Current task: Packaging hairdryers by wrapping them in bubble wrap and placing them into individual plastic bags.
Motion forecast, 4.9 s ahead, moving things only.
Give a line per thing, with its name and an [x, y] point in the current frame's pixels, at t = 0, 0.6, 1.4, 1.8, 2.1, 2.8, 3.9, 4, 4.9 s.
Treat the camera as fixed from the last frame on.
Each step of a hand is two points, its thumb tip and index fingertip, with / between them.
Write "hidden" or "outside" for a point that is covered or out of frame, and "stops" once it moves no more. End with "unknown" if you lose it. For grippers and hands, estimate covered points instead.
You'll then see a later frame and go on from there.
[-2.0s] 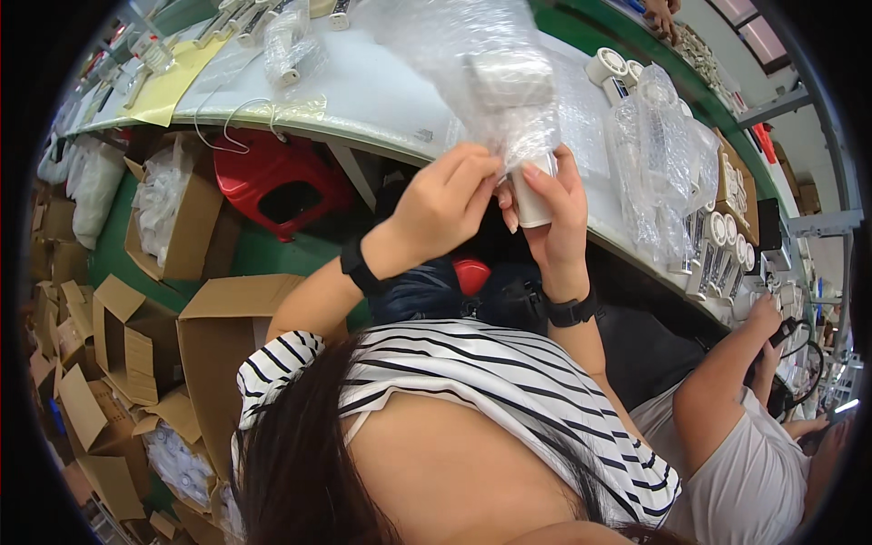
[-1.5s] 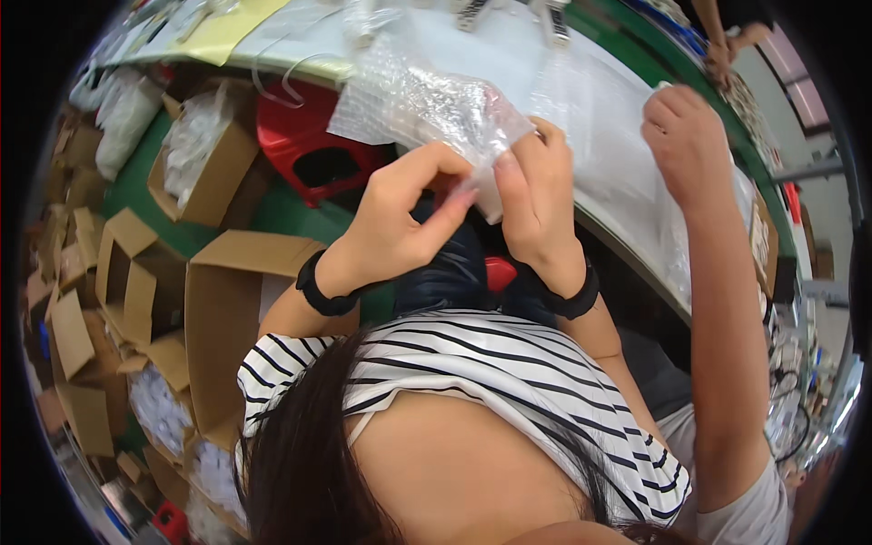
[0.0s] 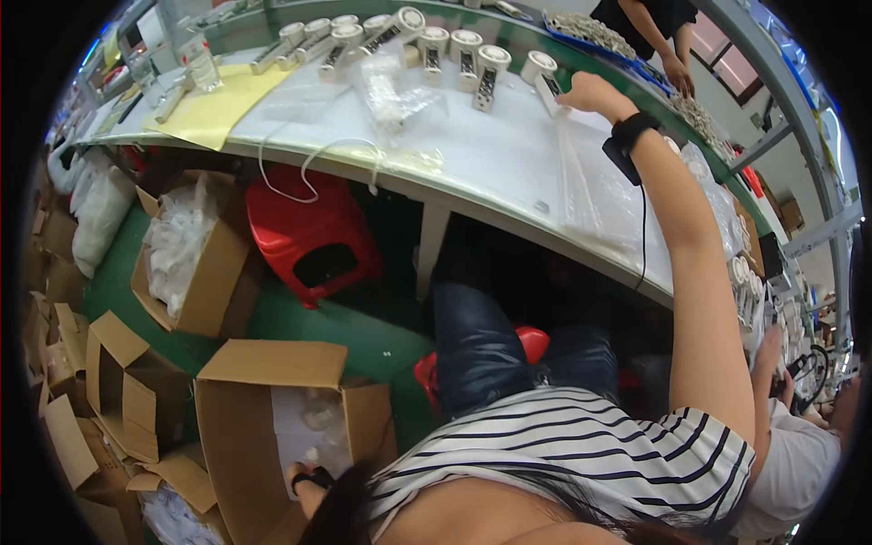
white handheld hairdryer: [545, 80] [554, 67] [755, 195] [738, 203] [696, 155] [621, 158] [655, 167] [648, 173] [650, 185]
bubble wrap bag: [599, 191] [599, 191] [578, 162] [524, 124] [534, 160] [481, 168] [554, 177] [548, 177] [551, 191]
left hand: [387, 398]/[388, 399] [269, 430]/[269, 434] [621, 225]/[612, 205] [559, 110]/[565, 116] [494, 70]/[500, 77] [485, 86]/[502, 90] [466, 165]/[491, 183] [536, 186]/[560, 213] [558, 165]/[529, 178]
right hand: [559, 98]/[576, 88] [557, 76]/[561, 86] [749, 253]/[718, 215] [721, 260]/[692, 224] [682, 202]/[651, 167] [621, 210]/[574, 177] [627, 206]/[601, 183] [622, 212]/[594, 191] [633, 228]/[597, 203]

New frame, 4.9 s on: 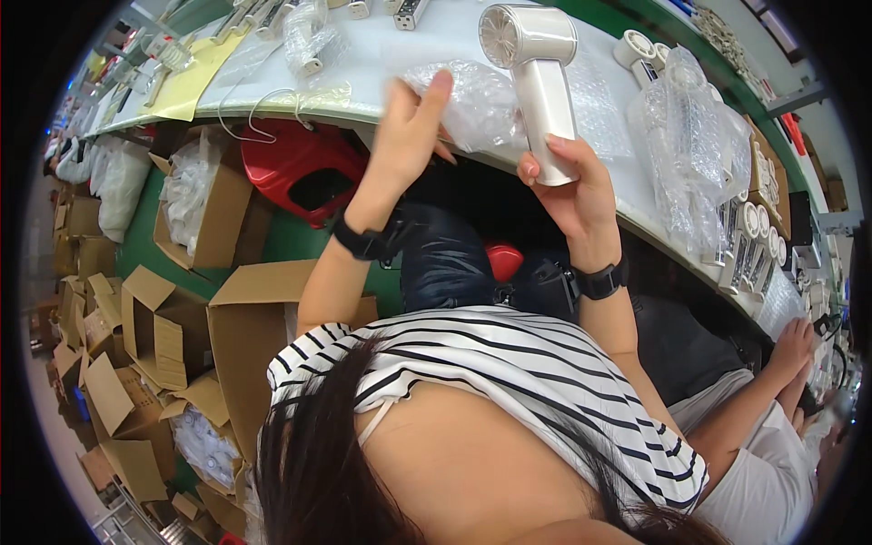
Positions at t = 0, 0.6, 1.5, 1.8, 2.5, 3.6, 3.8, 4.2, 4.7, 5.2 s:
white handheld hairdryer: [538, 82] [581, 151] [526, 151] [524, 155] [541, 138] [539, 117] [512, 117] [521, 114] [435, 141] [372, 201]
bubble wrap bag: [470, 104] [480, 85] [410, 61] [430, 50] [410, 48] [485, 36] [437, 28] [480, 50] [384, 101] [344, 182]
left hand: [443, 76]/[429, 94] [472, 82]/[457, 76] [493, 87]/[494, 74] [501, 123]/[515, 107] [452, 90]/[456, 78] [463, 98]/[436, 61] [432, 62]/[442, 45] [472, 118]/[479, 108] [443, 196]/[444, 175] [380, 237]/[367, 239]
right hand: [554, 140]/[523, 113] [612, 219]/[576, 177] [554, 203]/[546, 170] [552, 200]/[545, 159] [569, 199]/[547, 156] [549, 167]/[537, 133] [534, 173]/[514, 137] [542, 160]/[514, 132] [464, 188]/[449, 160] [397, 202]/[393, 169]

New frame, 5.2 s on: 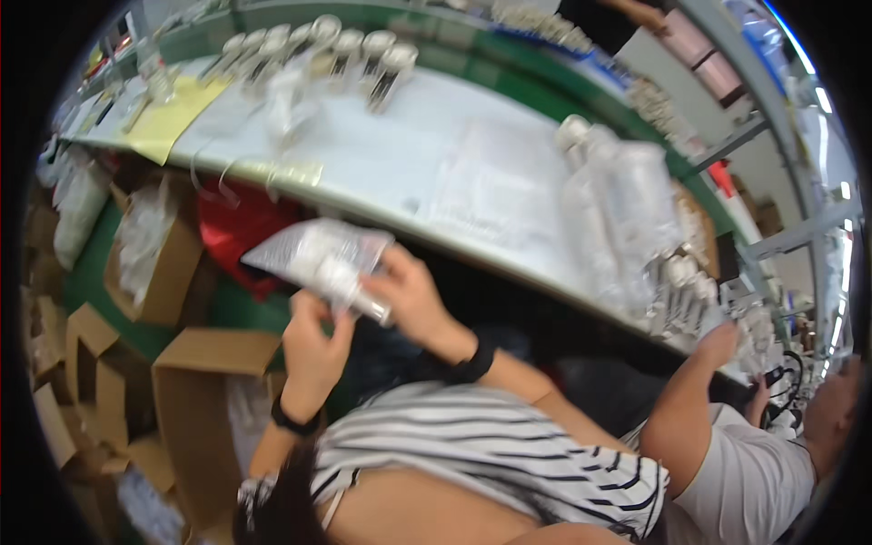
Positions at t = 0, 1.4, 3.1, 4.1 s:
white handheld hairdryer: [338, 277] [258, 416] hidden hidden
bubble wrap bag: [313, 255] [256, 413] hidden hidden
bubble wrap bag: [490, 184] [490, 184] [497, 157] [328, 118]
left hand: [343, 311]/[330, 313] [229, 448]/[236, 449] unknown
right hand: [362, 280]/[358, 247] [453, 204]/[461, 197] [533, 183]/[536, 186] [407, 155]/[374, 139]

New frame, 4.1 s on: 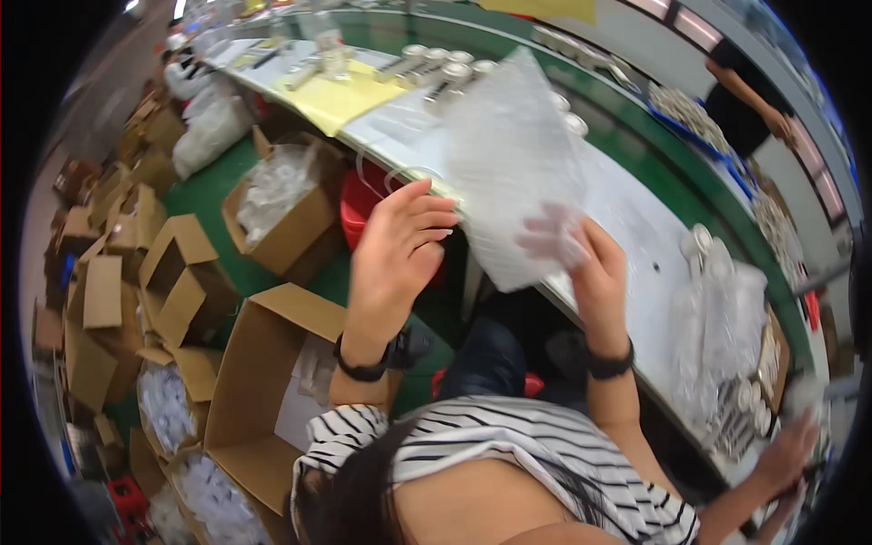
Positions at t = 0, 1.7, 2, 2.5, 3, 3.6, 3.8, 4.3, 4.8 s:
white handheld hairdryer: [575, 127] [605, 210] [548, 209] [633, 231] [642, 246] [604, 284] [571, 290] [595, 272] [598, 274]
bubble wrap bag: [512, 170] [483, 252] [477, 272] [558, 243] [551, 240] [549, 225] [547, 219] [550, 229] [557, 272]
left hand: [412, 249]/[412, 192] [464, 237]/[466, 231] [476, 244]/[475, 241] [449, 237]/[495, 265] [542, 222]/[552, 211] [550, 201]/[554, 209] [532, 193]/[552, 216] [507, 203]/[494, 202] [565, 251]/[567, 246]
right hand: [575, 233]/[550, 207] [594, 301]/[563, 222] [560, 286]/[530, 244] [596, 266]/[591, 238] [600, 288]/[593, 253] [589, 349]/[574, 317] [574, 343]/[568, 303] [603, 319]/[592, 273] [607, 327]/[595, 275]

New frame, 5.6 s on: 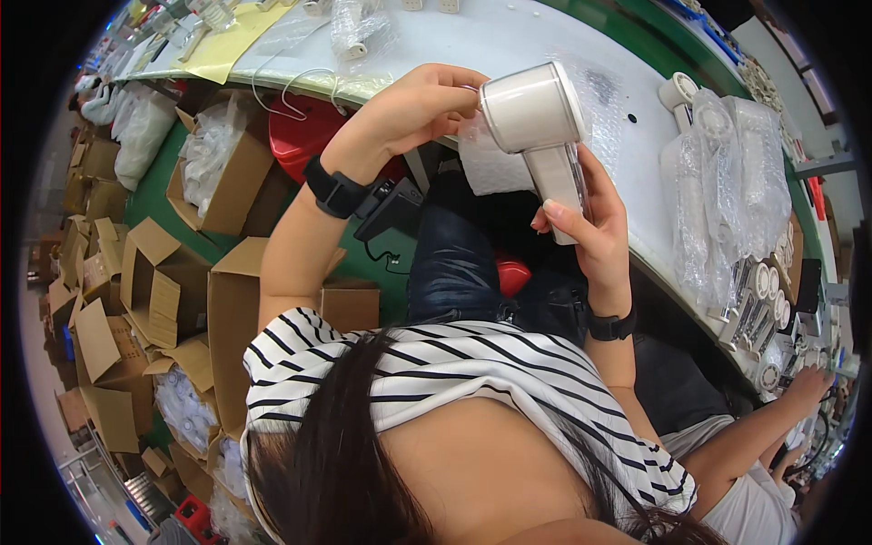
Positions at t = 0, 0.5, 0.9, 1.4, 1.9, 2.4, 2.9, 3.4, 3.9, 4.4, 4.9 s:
white handheld hairdryer: [544, 140] [539, 143] [538, 138] [519, 151] [522, 128] [519, 142] [539, 125] [554, 114] [509, 123] [326, 219] [352, 231]
bubble wrap bag: [488, 161] [482, 162] [492, 118] [457, 139] [516, 46] [483, 36] [546, 39] [490, 40] [430, 51] [293, 193] [349, 235]
left hand: [486, 93]/[501, 96] [481, 103]/[487, 108] [496, 92]/[492, 81] [493, 80]/[494, 70] [465, 106]/[488, 100] [465, 128]/[492, 112] [478, 84]/[469, 51] [516, 138]/[528, 121] [447, 136]/[488, 95] [317, 240]/[310, 240] [345, 246]/[349, 263]
right hand: [552, 206]/[566, 144] [555, 212]/[564, 143] [537, 197]/[559, 147] [538, 207]/[544, 146] [532, 192]/[539, 128] [530, 200]/[522, 146] [552, 180]/[531, 136] [558, 155]/[562, 116] [511, 167]/[529, 103] [340, 238]/[343, 189] [354, 204]/[355, 216]

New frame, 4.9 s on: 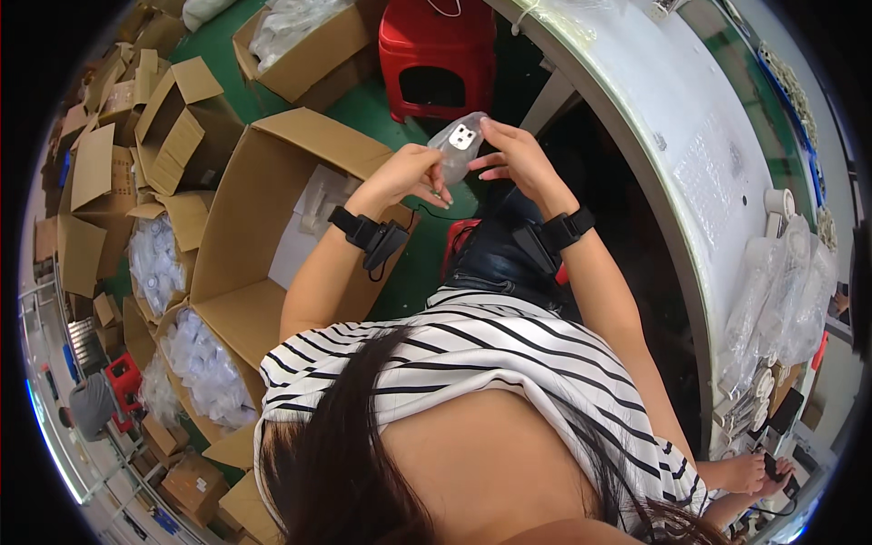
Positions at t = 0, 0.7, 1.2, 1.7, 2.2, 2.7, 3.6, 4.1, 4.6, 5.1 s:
white handheld hairdryer: [458, 144] [239, 154] [313, 230] hidden hidden hidden hidden hidden hidden hidden
bubble wrap bag: [452, 147] [239, 152] [313, 224] hidden hidden hidden hidden hidden hidden hidden
white handheld hairdryer: hidden hidden hidden hidden outside outside outside outside [759, 169] [625, 241]
bubble wrap bag: [708, 184] [708, 184] [708, 184] [708, 184] [708, 184] [706, 190] [613, 60] [552, 47] [571, 105] [529, 110]
left hand: [440, 156]/[435, 175] [205, 161]/[219, 173] [283, 228]/[290, 231] [323, 179]/[315, 172] [267, 125]/[268, 125] [216, 512]/[256, 539] [633, 11]/[641, 24] [576, 26]/outside [631, 113]/[651, 94] [611, 182]/[630, 186]
right hand: [483, 121]/[466, 133] [603, 170]/[578, 158] [645, 218]/[630, 202] [672, 270]/[667, 249] [764, 210]/[773, 206] [716, 129]/[741, 144] outside/[647, 4] outside/[656, 15] [783, 265]/[779, 205] [665, 304]/[654, 222]

